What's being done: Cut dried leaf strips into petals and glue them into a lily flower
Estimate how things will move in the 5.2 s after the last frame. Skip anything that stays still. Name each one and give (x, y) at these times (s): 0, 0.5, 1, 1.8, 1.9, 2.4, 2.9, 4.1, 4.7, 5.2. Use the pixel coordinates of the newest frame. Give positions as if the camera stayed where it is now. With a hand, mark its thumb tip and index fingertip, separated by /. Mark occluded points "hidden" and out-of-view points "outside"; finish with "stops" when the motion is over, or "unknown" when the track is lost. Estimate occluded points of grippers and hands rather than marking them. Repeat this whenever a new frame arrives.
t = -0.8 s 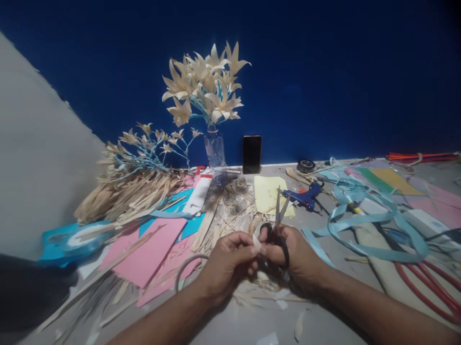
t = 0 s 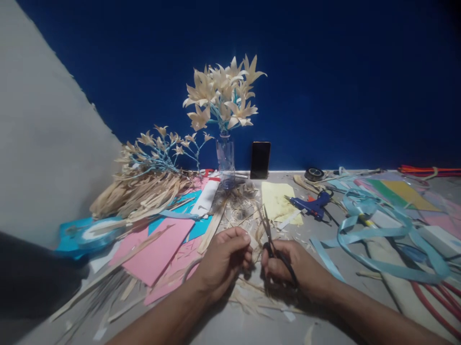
black-handled scissors: (272, 247) (263, 260) (263, 260) (283, 237) (284, 236) (264, 260) (265, 257) (265, 257) (265, 256) (279, 238)
small dried leaf petal piece: (249, 239) (244, 231) (244, 232) (267, 262) (268, 262) (250, 233) (252, 238) (250, 236) (251, 237) (257, 237)
left hand: (254, 238)/(246, 244) (245, 230)/(240, 237) (246, 230)/(240, 236) (271, 262)/(261, 265) (273, 262)/(261, 266) (256, 240)/(247, 241) (256, 243)/(248, 243) (255, 238)/(248, 241) (257, 240)/(251, 244) (260, 243)/(253, 245)
right hand: (261, 267)/(268, 271) (254, 279)/(272, 297) (258, 281)/(273, 293) (265, 265)/(271, 253) (265, 261)/(271, 251) (256, 274)/(267, 296) (256, 274)/(271, 289) (267, 271)/(273, 294) (264, 268)/(273, 292) (262, 257)/(268, 258)

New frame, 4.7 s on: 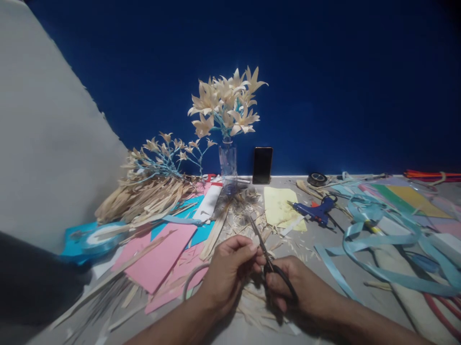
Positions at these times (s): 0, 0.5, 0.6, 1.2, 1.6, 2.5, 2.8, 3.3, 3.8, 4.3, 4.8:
black-handled scissors: (269, 264) (282, 245) (275, 252) (265, 264) (265, 263) (265, 265) (265, 262) (290, 243) (297, 243) (268, 266) (269, 268)
small dried leaf petal piece: (254, 243) (260, 244) (257, 240) (255, 238) (256, 238) (256, 239) (256, 241) (273, 268) (269, 258) (253, 244) (252, 245)
left hand: (261, 247)/(254, 250) (264, 250)/(256, 252) (260, 246)/(254, 248) (260, 243)/(255, 247) (261, 245)/(256, 248) (260, 244)/(256, 250) (260, 245)/(255, 250) (271, 271)/(265, 274) (273, 256)/(262, 258) (257, 247)/(248, 250) (257, 245)/(247, 249)
right hand: (268, 276)/(277, 301) (266, 264)/(272, 266) (263, 264)/(267, 277) (252, 274)/(260, 291) (252, 276)/(262, 290) (252, 277)/(262, 289) (255, 274)/(266, 286) (272, 266)/(276, 258) (268, 254)/(275, 255) (259, 292)/(281, 298) (264, 295)/(282, 307)

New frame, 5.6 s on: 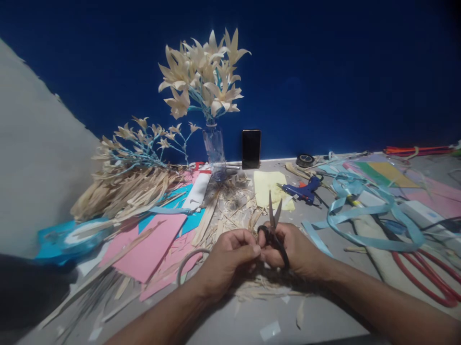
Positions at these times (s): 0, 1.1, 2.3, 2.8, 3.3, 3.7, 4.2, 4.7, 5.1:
black-handled scissors: (273, 232) (278, 224) (297, 182) (301, 197) (284, 205) (286, 236) (297, 206) (301, 205) (289, 214)
long dried leaf strip: hidden hidden hidden hidden (220, 227) (257, 235) (259, 232) (263, 230) (268, 238)
left hand: (265, 247)/(255, 251) (264, 248)/(259, 253) (235, 169)/(236, 177) (211, 246)/(212, 253) (211, 241)/(213, 251) (245, 241)/(251, 245) (235, 241)/(249, 242) (257, 236)/(255, 253) (270, 237)/(276, 261)
right hand: (255, 264)/(264, 248) (264, 259)/(269, 245) (278, 202)/(284, 207) (278, 212)/(281, 208) (267, 222)/(270, 217) (276, 234)/(275, 242) (280, 226)/(271, 220) (275, 228)/(273, 221) (267, 239)/(267, 228)

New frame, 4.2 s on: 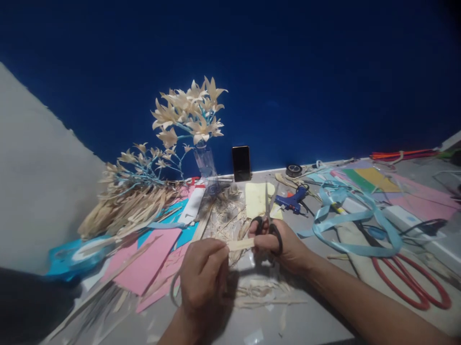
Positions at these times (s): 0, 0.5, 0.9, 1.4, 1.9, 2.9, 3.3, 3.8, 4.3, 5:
black-handled scissors: (267, 220) (273, 219) (263, 227) (262, 233) (248, 264) (247, 248) stops
long dried leaf strip: (240, 244) (244, 242) (249, 250) (248, 254) (244, 282) (226, 270) (233, 274) (242, 294) (252, 301) (251, 306)
left hand: (220, 253)/(230, 253) (238, 248)/(237, 264) (250, 248)/(255, 270) (253, 260)/(251, 253) (246, 268)/(241, 279) (216, 252)/(210, 259) (242, 266)/(234, 276) (218, 288)/(217, 298) (250, 304)/(248, 311) (235, 299)/(235, 308)
right hand: (254, 238)/(252, 233) (253, 240)/(254, 233) (247, 250)/(249, 240) (245, 259)/(252, 252) (246, 300)/(244, 283) (252, 246)/(250, 248) (241, 274)/(249, 285) (255, 293)/(262, 302) (258, 309)/(265, 318) (268, 310)/(273, 317)

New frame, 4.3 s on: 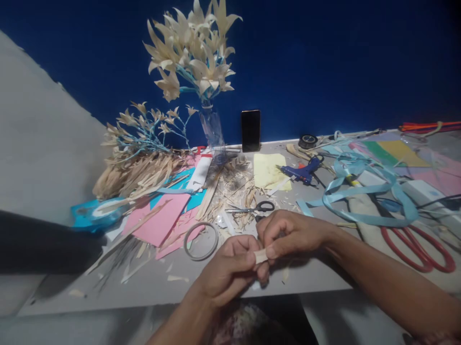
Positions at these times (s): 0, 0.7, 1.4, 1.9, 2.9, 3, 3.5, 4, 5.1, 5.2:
long dried leaf strip: (260, 256) (259, 260) (254, 257) (249, 256) (258, 261) (263, 261) (264, 264) (260, 263) stops
left hand: (259, 258)/(256, 264) (245, 253)/(243, 261) (243, 253)/(246, 254) (260, 259)/(254, 255) (258, 258)/(261, 261) (265, 260)/(259, 263) (263, 263)/(256, 267) (255, 264)/(250, 268) (246, 258)/(254, 262) (246, 256)/(249, 264)
right hand: (267, 262)/(271, 270) (276, 263)/(279, 269) (267, 258)/(272, 265) (262, 261)/(268, 267) (266, 271)/(272, 271) (266, 272)/(274, 271) (269, 274)/(276, 273) (271, 270)/(275, 274) (270, 267)/(272, 268) (268, 265)/(272, 265)

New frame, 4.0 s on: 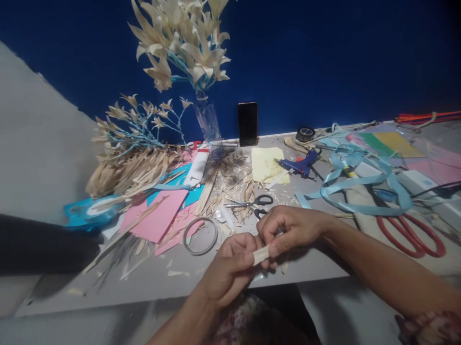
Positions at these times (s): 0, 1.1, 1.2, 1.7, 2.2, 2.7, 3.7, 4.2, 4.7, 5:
black-handled scissors: (252, 204) (252, 204) (252, 204) (252, 204) (252, 204) (252, 204) (253, 205) (251, 216) (251, 219) (250, 221)
long dried leaf strip: (261, 254) (256, 253) (257, 255) (253, 241) (243, 215) (239, 229) (210, 205) (204, 198) (220, 210) (218, 213)
left hand: (255, 256)/(250, 259) (246, 250)/(254, 253) (247, 248)/(250, 256) (246, 242)/(241, 251) (225, 229)/(222, 237) (225, 227)/(219, 239) (199, 224)/(193, 224) (199, 216)/(195, 219) (214, 212)/(214, 217) (204, 211)/(214, 215)
right hand: (272, 260)/(275, 264) (271, 257)/(273, 258) (269, 256)/(273, 256) (265, 247)/(268, 249) (261, 194)/(264, 211) (251, 219)/(252, 221) (264, 208)/(264, 207) (253, 240)/(258, 230) (248, 243)/(259, 239) (246, 243)/(259, 238)

